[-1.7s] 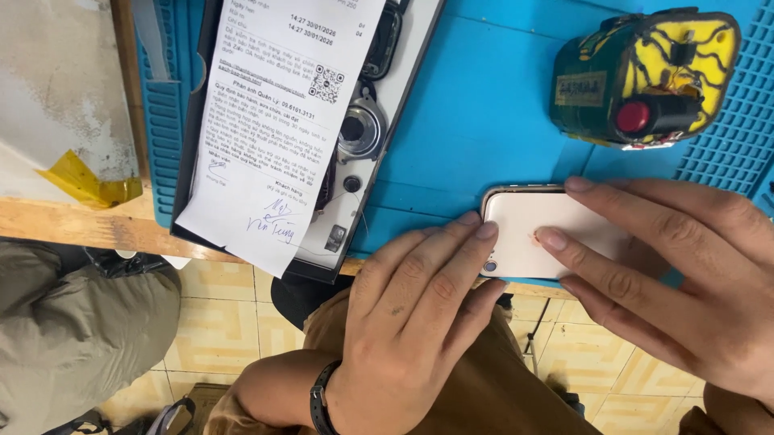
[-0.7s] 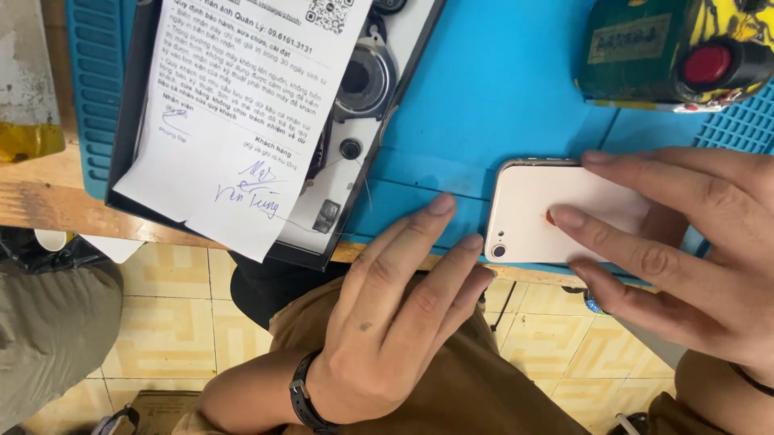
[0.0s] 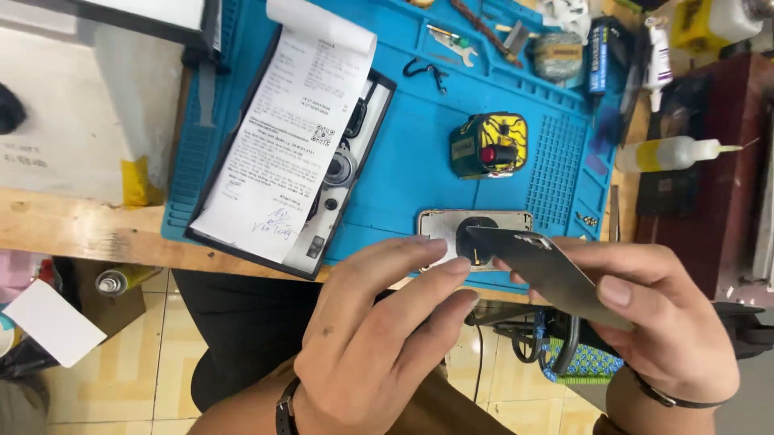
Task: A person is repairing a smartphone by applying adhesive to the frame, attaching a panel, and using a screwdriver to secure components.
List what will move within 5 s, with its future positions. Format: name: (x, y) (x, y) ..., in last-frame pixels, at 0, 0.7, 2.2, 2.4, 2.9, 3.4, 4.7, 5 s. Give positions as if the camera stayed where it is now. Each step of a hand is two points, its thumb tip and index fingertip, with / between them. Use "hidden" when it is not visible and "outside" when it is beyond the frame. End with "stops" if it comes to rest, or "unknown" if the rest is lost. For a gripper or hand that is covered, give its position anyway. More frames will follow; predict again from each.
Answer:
pink back glass panel with dark underside: (550, 273) (549, 323) (498, 314) (495, 317) (482, 316) (500, 352) (508, 368) (504, 358)
left hand: (468, 304)/(457, 267) (530, 316)/(520, 284) (488, 401)/(471, 378) (489, 394)/(461, 375) (502, 400)/(484, 380) (495, 368)/(499, 391) (508, 377)/(502, 383) (505, 375)/(509, 372)
right hand: (590, 278)/(528, 259) (574, 342)/(530, 280) (506, 399)/(518, 336) (505, 392)/(529, 339) (516, 413)/(502, 343) (530, 387)/(496, 326) (555, 389)/(479, 350) (554, 377)/(480, 347)

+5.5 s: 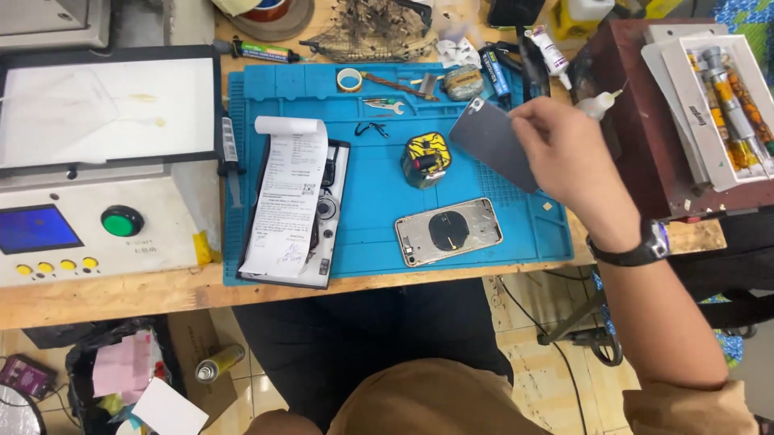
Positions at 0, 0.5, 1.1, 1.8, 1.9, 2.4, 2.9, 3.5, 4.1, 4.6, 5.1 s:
pink back glass panel with dark underside: (496, 145) (478, 151) stops
rose gold smartphone with exposed back: (449, 231) (449, 231) (450, 228) (429, 250) (411, 253) (400, 255) (397, 251) (415, 265) (439, 293) (422, 404) outside
right hand: (517, 122)/(509, 122) (477, 234)/(473, 180) (478, 258)/(445, 196) (430, 282)/(451, 219) (426, 291)/(455, 226) (417, 293)/(444, 228) (416, 290)/(441, 225) (423, 299)/(431, 233) (460, 303)/(401, 289) (444, 408)/(386, 375) (545, 431)/outside

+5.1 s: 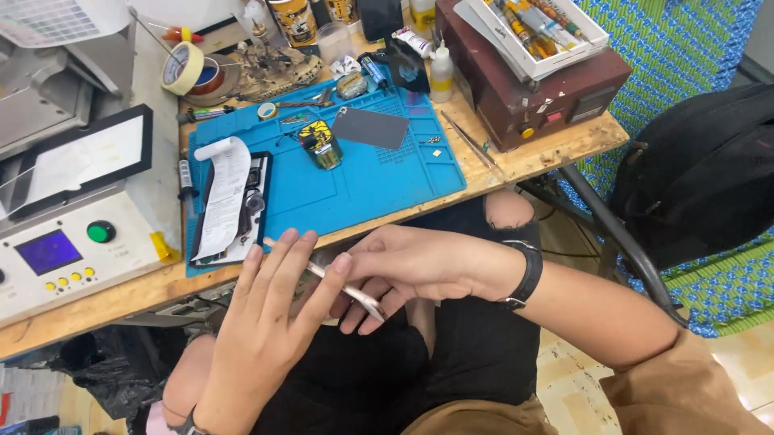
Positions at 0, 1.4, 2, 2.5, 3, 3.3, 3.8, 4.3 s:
rose gold smartphone with exposed back: (333, 280) (315, 190) (299, 172) (296, 174) (304, 200) (305, 195) (299, 183) (285, 177)
worn yellow-handled screwdriver: hidden outside (431, 56) (350, 115) outside outside hidden hidden
silver screwdriver with yellow band: (532, 21) (532, 21) (532, 21) (532, 21) (532, 21) (532, 21) (535, 18) (468, 101)
left hand: (328, 290)/(345, 260) (353, 199)/(288, 163) (334, 177)/(265, 146) (329, 178)/(260, 155) (347, 215)/(260, 173) (348, 206)/(265, 170) (343, 190)/(263, 160) (323, 182)/(243, 157)
right hand: (326, 267)/(324, 306) (505, 17)/(513, 18) unknown

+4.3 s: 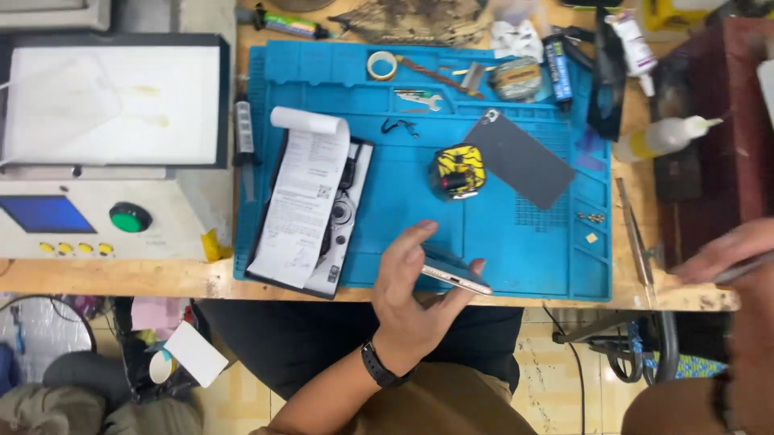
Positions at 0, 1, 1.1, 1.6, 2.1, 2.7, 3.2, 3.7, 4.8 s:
silver screwdriver with yellow band: (744, 268) (549, 244) (553, 263) (498, 299) (513, 301) (523, 297) (488, 274) (560, 255) (541, 296)
left hand: (479, 265)/(421, 253) (461, 272)/(417, 240) (464, 270)/(419, 241) (473, 268)/(424, 244) (474, 272)/(425, 245) (471, 273)/(425, 244) (470, 270)/(427, 242) (468, 274)/(423, 242) (469, 276)/(423, 245)
right hand: (763, 269)/(701, 267) (491, 243)/(484, 253) (480, 253)/(476, 258) (478, 331)/(511, 263) (509, 330)/(512, 272) (480, 333)/(485, 257) (503, 311)/(509, 277) (517, 267)/(574, 232) (504, 297)/(495, 268)

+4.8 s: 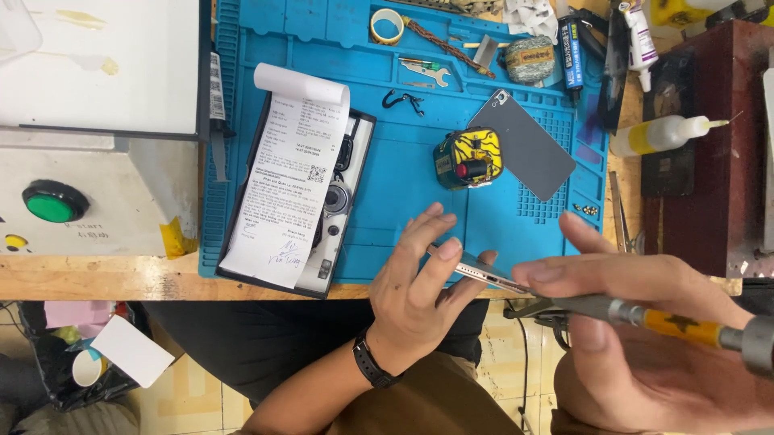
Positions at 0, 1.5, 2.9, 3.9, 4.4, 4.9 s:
rose gold smartphone with exposed back: (481, 272) (479, 265) (482, 267) (473, 265) (459, 268) (473, 260)
silver screwdriver with yellow band: (631, 314) (641, 304) (624, 280) (548, 326) (705, 314) (629, 287)
left hand: (490, 275)/(456, 244) (488, 272)/(456, 239) (488, 271)/(456, 239) (487, 271)/(454, 245) (473, 266)/(434, 245) (496, 257)/(459, 252)
right hand: (576, 311)/(548, 274) (604, 322)/(712, 318) (570, 287)/(664, 255) (505, 288)/(554, 274) (637, 260)/(646, 268) (603, 271)/(653, 267)

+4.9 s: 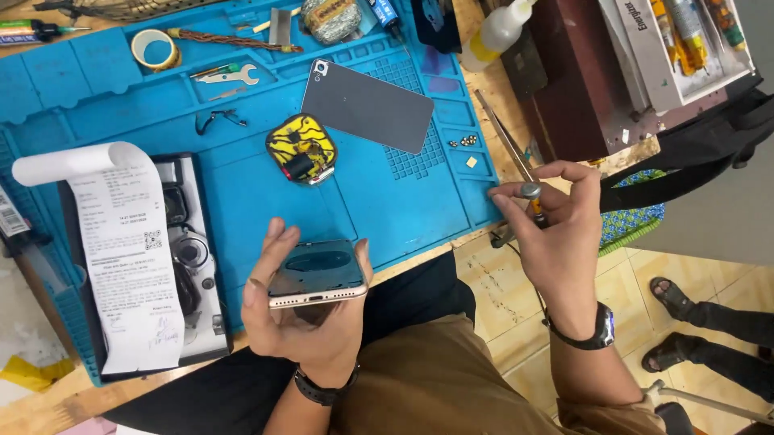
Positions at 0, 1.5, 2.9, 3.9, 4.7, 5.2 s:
pink back glass panel with dark underside: (368, 106) (368, 106) (368, 106) (371, 108) (443, 273) (439, 274)
rose gold smartphone with exposed back: (317, 272) (313, 278) (309, 305) (309, 306) (309, 295) (311, 292)
silver screwdriver with yellow band: (533, 203) (480, 257) hidden outside hidden hidden
left hand: (367, 245)/(256, 290) (352, 262)/(252, 271) (367, 274)/(252, 340) (367, 275)/(259, 340) (370, 268)/(262, 325) (370, 265)/(258, 324)
right hand: (500, 200)/(539, 178) (439, 251)/(437, 232) unknown

